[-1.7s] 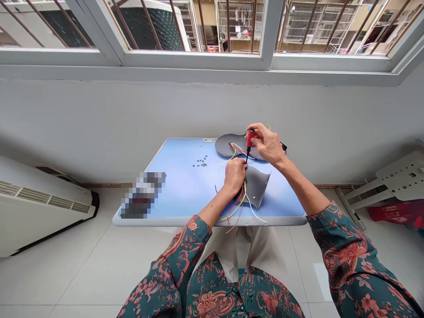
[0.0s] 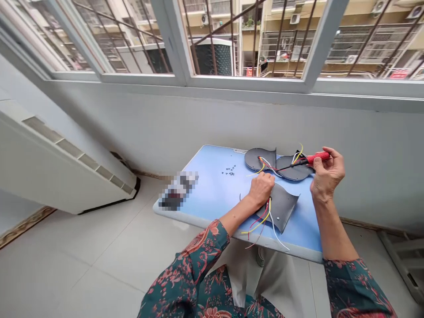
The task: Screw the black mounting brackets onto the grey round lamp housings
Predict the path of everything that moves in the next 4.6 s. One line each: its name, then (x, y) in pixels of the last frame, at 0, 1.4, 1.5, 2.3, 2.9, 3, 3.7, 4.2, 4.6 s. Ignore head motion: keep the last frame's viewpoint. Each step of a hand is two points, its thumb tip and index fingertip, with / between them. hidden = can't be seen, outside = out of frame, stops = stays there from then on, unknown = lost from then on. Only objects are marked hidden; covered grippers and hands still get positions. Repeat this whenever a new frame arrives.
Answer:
red-handled screwdriver: (310, 160) (268, 170) (268, 171) (265, 167) (274, 166) stops
grey round lamp housing with wires: (278, 204) (269, 204) (269, 204) (276, 206) (277, 204) (278, 206) (282, 206) (283, 207) (285, 208)
left hand: (271, 183)/(272, 184) (224, 175)/(225, 176) (224, 175)/(225, 176) (268, 195)/(260, 191) (282, 194)/(270, 190) (280, 194)/(270, 190) (274, 195)/(270, 191) (273, 196)/(269, 187) (275, 181)/(276, 183)
right hand: (315, 157)/(324, 149) (273, 166)/(271, 157) (271, 167)/(269, 158) (263, 163)/(259, 158) (275, 160)/(275, 157) (274, 160)/(273, 158) (275, 159)/(272, 150) (279, 165)/(274, 157) (280, 165)/(270, 153)

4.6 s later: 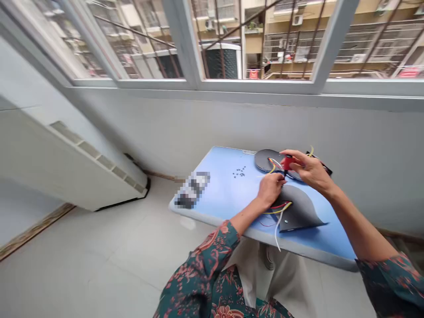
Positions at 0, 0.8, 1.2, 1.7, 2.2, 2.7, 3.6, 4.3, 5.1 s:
red-handled screwdriver: (286, 168) (285, 164) (285, 163) (289, 166) (316, 158) (318, 158) (313, 166) (288, 179) (275, 185)
left hand: (283, 181)/(284, 183) (284, 182)/(282, 184) (283, 184)/(282, 183) (275, 186)/(279, 186) (279, 185)/(279, 186) (283, 184)/(277, 186) (240, 171)/(240, 168) (261, 202)/(266, 193) (267, 203)/(266, 198)
right hand: (289, 165)/(279, 154) (283, 160)/(284, 151) (282, 162)/(284, 148) (290, 165)/(288, 151) (321, 154)/(331, 143) (325, 155)/(336, 143) (320, 164)/(329, 152) (289, 177)/(296, 163) (279, 184)/(273, 172)

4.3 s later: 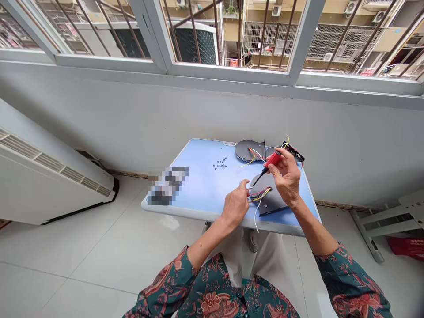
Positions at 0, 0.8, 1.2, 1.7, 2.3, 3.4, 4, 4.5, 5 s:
red-handled screwdriver: (268, 166) (255, 172) (255, 164) (256, 168) (258, 167) (259, 165) (257, 165) (313, 151) (314, 238)
left hand: (244, 191)/(249, 182) (250, 191)/(249, 187) (253, 183)/(256, 183) (255, 191)/(258, 179) (249, 184)/(257, 182) (257, 186)/(251, 187) (251, 186)/(255, 189) (250, 186)/(257, 185) (264, 176)/(263, 175)
right hand: (268, 164)/(274, 150) (260, 171)/(253, 160) (257, 166)/(252, 154) (260, 165)/(248, 154) (262, 164)/(257, 152) (258, 162)/(260, 151) (259, 163)/(251, 152) (313, 150)/(315, 138) (286, 202)/(293, 214)

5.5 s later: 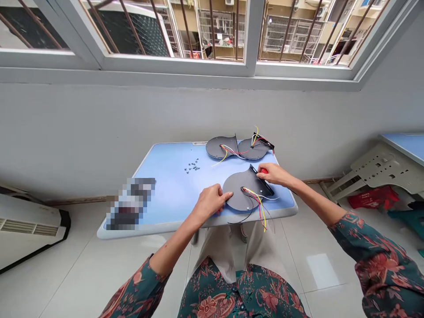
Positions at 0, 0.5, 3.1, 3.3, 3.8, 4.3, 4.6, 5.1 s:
red-handled screwdriver: (264, 172) (283, 171) hidden (269, 171) (265, 169) (268, 167) (270, 167) (267, 170)
left hand: (230, 193)/(222, 199) (256, 180)/(260, 181) (267, 189)/(264, 190) (266, 189)/(264, 190) (260, 191)/(263, 191) (255, 189)/(262, 189) (255, 189)/(263, 189) (261, 189)/(262, 192)
right hand: (259, 176)/(261, 176) (290, 142)/(286, 159) unknown

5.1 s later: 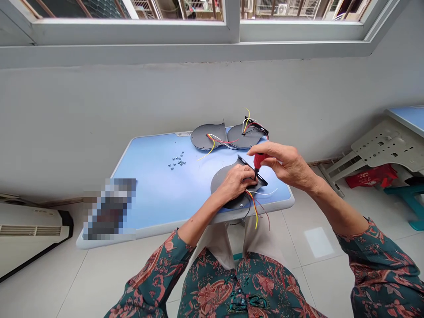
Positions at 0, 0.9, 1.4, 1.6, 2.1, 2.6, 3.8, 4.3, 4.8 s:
red-handled screwdriver: (258, 163) (260, 162) (262, 160) (269, 159) (292, 160) (294, 167) (251, 200) (236, 202) hidden
left hand: (255, 182)/(256, 185) (255, 182)/(257, 184) (253, 182)/(258, 183) (251, 179)/(255, 183) (257, 179)/(252, 178) (194, 157)/(196, 159) (240, 202)/(246, 203) stops
right hand: (265, 160)/(248, 157) (263, 157)/(252, 152) (265, 156)/(256, 146) (273, 155)/(266, 144) (299, 151)/(302, 133) (300, 159)/(306, 142) (261, 195)/(243, 193) (252, 197)/(229, 205) (248, 201)/(224, 212)

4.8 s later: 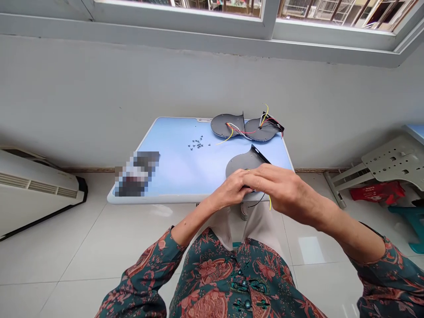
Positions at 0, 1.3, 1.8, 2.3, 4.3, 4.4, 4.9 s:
red-handled screwdriver: hidden (267, 172) (269, 176) (266, 171) (267, 172) (267, 170) (325, 163)
grey round lamp housing with wires: (246, 171) (247, 173) (248, 172) (247, 173) (251, 170) (253, 168) (259, 172)
left hand: (250, 187)/(256, 187) (259, 186)/(255, 185) (255, 189)/(257, 187) (258, 184)/(257, 188) (256, 184)/(258, 187) (256, 184)/(257, 186) (239, 171)/(244, 167)
right hand: (267, 179)/(245, 184) (274, 169)/(263, 170) (264, 174)/(271, 178) (273, 164)/(268, 166) (269, 167)/(281, 174) (268, 167)/(281, 175) (340, 146)/(337, 150)

